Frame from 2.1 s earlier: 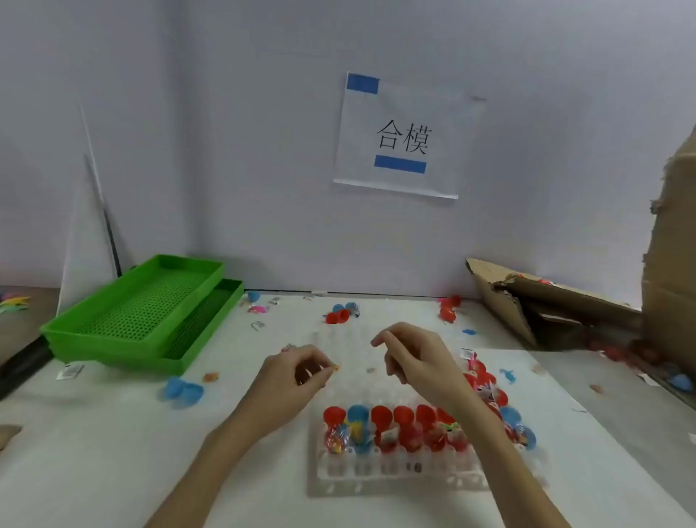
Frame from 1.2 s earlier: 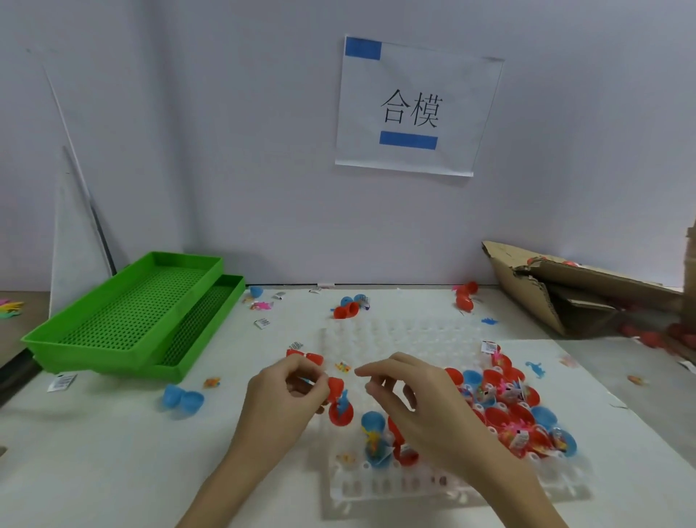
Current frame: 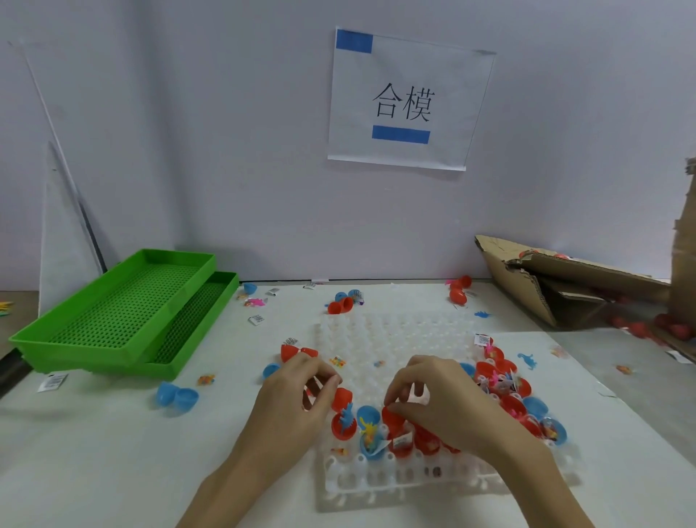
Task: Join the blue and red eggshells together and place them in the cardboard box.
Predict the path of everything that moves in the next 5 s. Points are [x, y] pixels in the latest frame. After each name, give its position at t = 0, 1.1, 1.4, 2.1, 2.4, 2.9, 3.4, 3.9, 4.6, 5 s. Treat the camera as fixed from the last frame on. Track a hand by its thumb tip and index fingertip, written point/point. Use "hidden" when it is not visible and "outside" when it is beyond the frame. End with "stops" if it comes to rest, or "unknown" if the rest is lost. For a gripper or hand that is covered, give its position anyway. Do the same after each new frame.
blue plastic eggshell: [371, 431] [373, 372] [363, 353] [372, 342] stops
left hand: [333, 379]/[338, 385] [375, 391]/[368, 363] [353, 374]/[348, 358] [367, 345]/[364, 330] [360, 347]/[362, 331] [363, 349]/[354, 332] [358, 354]/[360, 332] [370, 358]/[360, 325] [373, 364]/[362, 327] [377, 362]/[364, 329]
right hand: [387, 404]/[381, 400] [392, 361]/[394, 366] [389, 346]/[384, 345] [391, 337]/[384, 320] [390, 339]/[382, 319] [375, 354]/[374, 324] [375, 353]/[371, 324] [379, 351]/[377, 324] [385, 350]/[375, 325] [388, 349]/[374, 323]

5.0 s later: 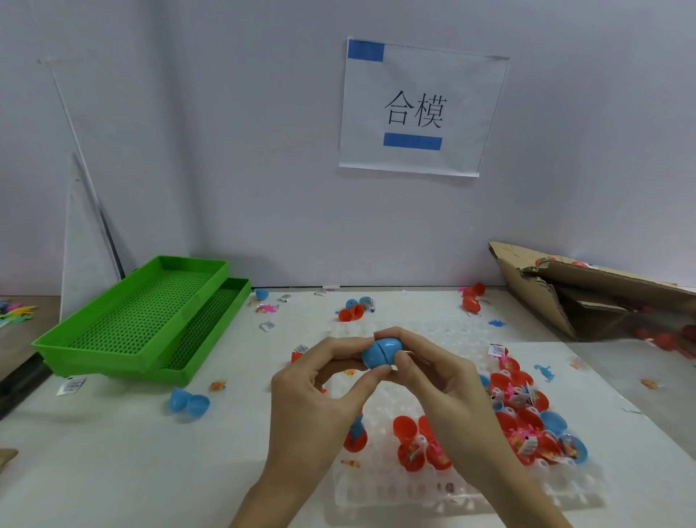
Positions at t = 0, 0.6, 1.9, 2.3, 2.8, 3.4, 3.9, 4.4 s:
blue plastic eggshell: [382, 353] [365, 356] [380, 372] [379, 371] [368, 357] [421, 353] [545, 217] [663, 259]
left hand: [387, 374]/[375, 339] [375, 380]/[367, 345] [387, 387]/[379, 353] [397, 382]/[386, 349] [374, 361]/[376, 319] [383, 390]/[372, 333] [363, 366]/[354, 332] [357, 377]/[361, 368]
right hand: [399, 361]/[385, 333] [368, 381]/[374, 332] [366, 380]/[368, 352] [385, 354]/[364, 364] [378, 361]/[370, 345] [370, 371]/[369, 358] [493, 244]/[487, 243] [425, 376]/[415, 377]

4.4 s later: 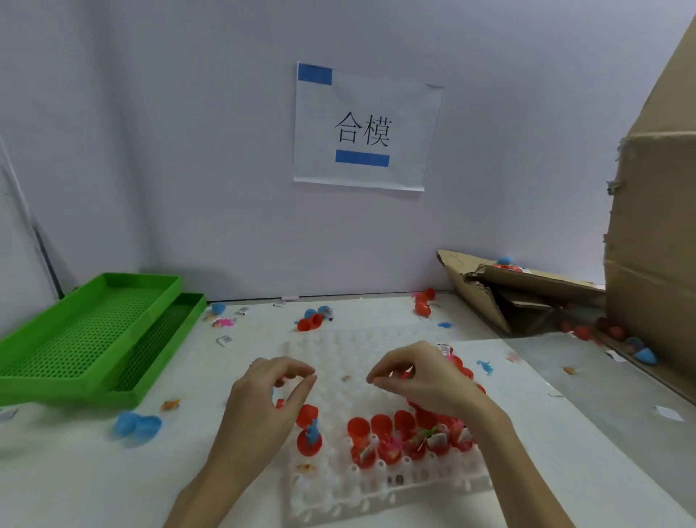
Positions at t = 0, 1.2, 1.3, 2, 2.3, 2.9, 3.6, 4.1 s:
red plastic eggshell: [361, 442] [330, 364] [323, 367] [314, 364] stops
left hand: [312, 383]/[315, 375] [323, 384]/[322, 363] [318, 379]/[317, 361] [309, 372]/[305, 354] [310, 374]/[304, 354] [312, 367]/[297, 340] [314, 369]/[305, 337] [314, 373]/[303, 338]
right hand: [376, 378]/[367, 379] [346, 354]/[343, 351] [337, 359]/[334, 347] [319, 364]/[317, 348] [320, 358]/[318, 345] [324, 350]/[321, 339] [325, 348]/[321, 339] [327, 355]/[322, 341]

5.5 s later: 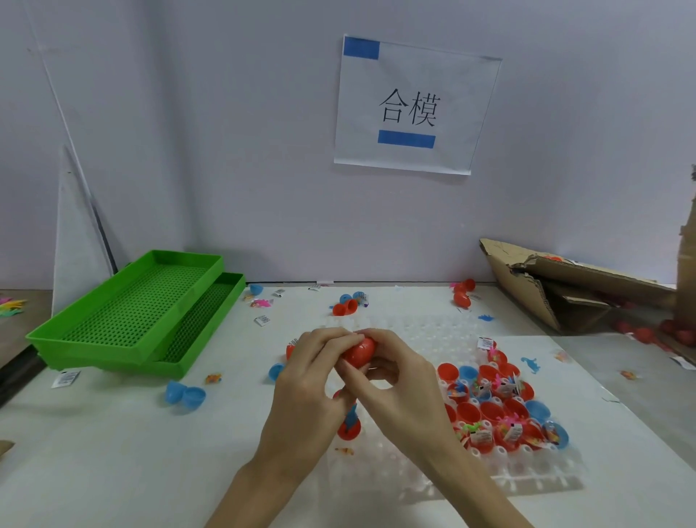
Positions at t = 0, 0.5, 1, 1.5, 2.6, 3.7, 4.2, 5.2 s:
red plastic eggshell: [359, 351] [364, 352] [366, 351] [366, 351] [366, 352] [496, 220] [589, 254] hidden
left hand: [354, 388]/[356, 341] [365, 388]/[355, 344] [359, 377]/[352, 343] [363, 381]/[354, 340] [357, 344]/[370, 355] [319, 324]/[346, 358] [321, 326]/[342, 355] [335, 337]/[352, 356]
right hand: [340, 361]/[350, 338] [348, 361]/[348, 340] [348, 358]/[347, 345] [348, 360]/[355, 338] [357, 366]/[355, 342] [485, 220]/[474, 224] [443, 308]/[434, 303] [449, 358]/[436, 354]

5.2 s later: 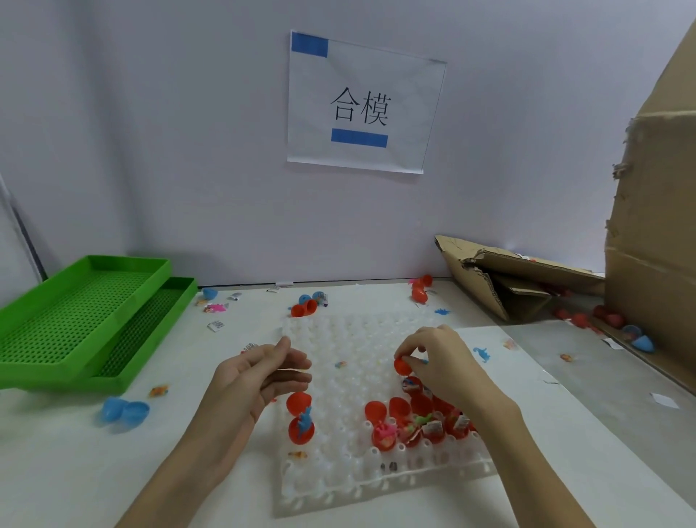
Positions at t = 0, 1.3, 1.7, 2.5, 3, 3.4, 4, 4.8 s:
red plastic eggshell: [407, 375] [317, 357] [311, 354] [314, 352] [308, 350] [324, 357] stops
left hand: [284, 339]/[304, 357] [305, 354]/[310, 328] [305, 355]/[307, 337] [321, 368]/[311, 336] [317, 370]/[304, 334] [320, 391]/[315, 348] [319, 386]/[314, 344] [330, 372]/[323, 338]
right hand: [404, 353]/[392, 349] [329, 351]/[325, 342] [329, 350]/[321, 338] [334, 345]/[323, 333] [307, 363]/[309, 332] [307, 368]/[309, 349] [310, 369]/[308, 344] [335, 338]/[316, 348]

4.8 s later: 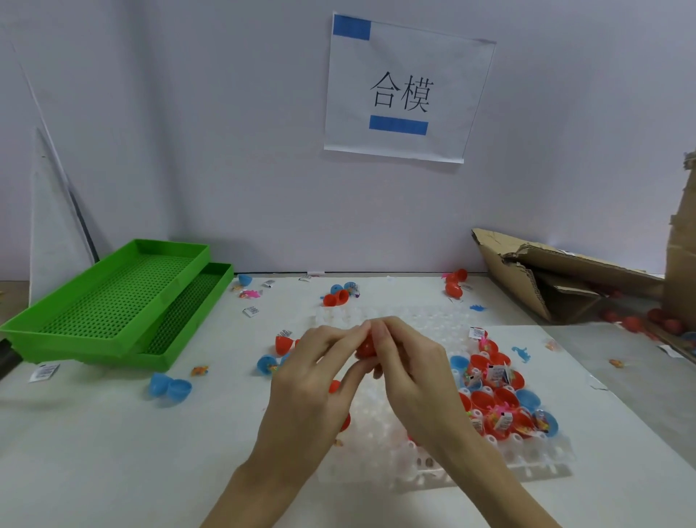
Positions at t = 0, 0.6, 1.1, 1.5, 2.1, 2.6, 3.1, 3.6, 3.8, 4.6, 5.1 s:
red plastic eggshell: [367, 346] [273, 338] [246, 311] [235, 300] stops
red eggshell with pink toy: [420, 427] [420, 427] [420, 427] [421, 423] [406, 388] [394, 378] [382, 392] [387, 402] stops
red eggshell with small toy: [449, 427] [449, 427] [449, 427] [449, 427] [449, 427] [449, 427] [448, 420] [435, 393] [421, 392] [408, 386] [396, 361]
left hand: [370, 363]/[362, 328] [275, 349]/[271, 324] [311, 341]/[314, 327] [331, 351]/[333, 344] [411, 417]/[397, 372] [392, 394]/[386, 378] [393, 406]/[383, 381] [427, 419]/[409, 379] [426, 426]/[409, 391] [401, 415]/[398, 403] [374, 386]/[377, 365]
right hand: [375, 329]/[357, 338] [406, 334]/[389, 329] [409, 362]/[398, 364] [403, 393]/[399, 388] [406, 358]/[409, 366] [404, 353]/[402, 360] [423, 389]/[423, 383] [426, 362]/[432, 368] [416, 360]/[418, 368] [400, 359]/[404, 360] [391, 342]/[392, 344]

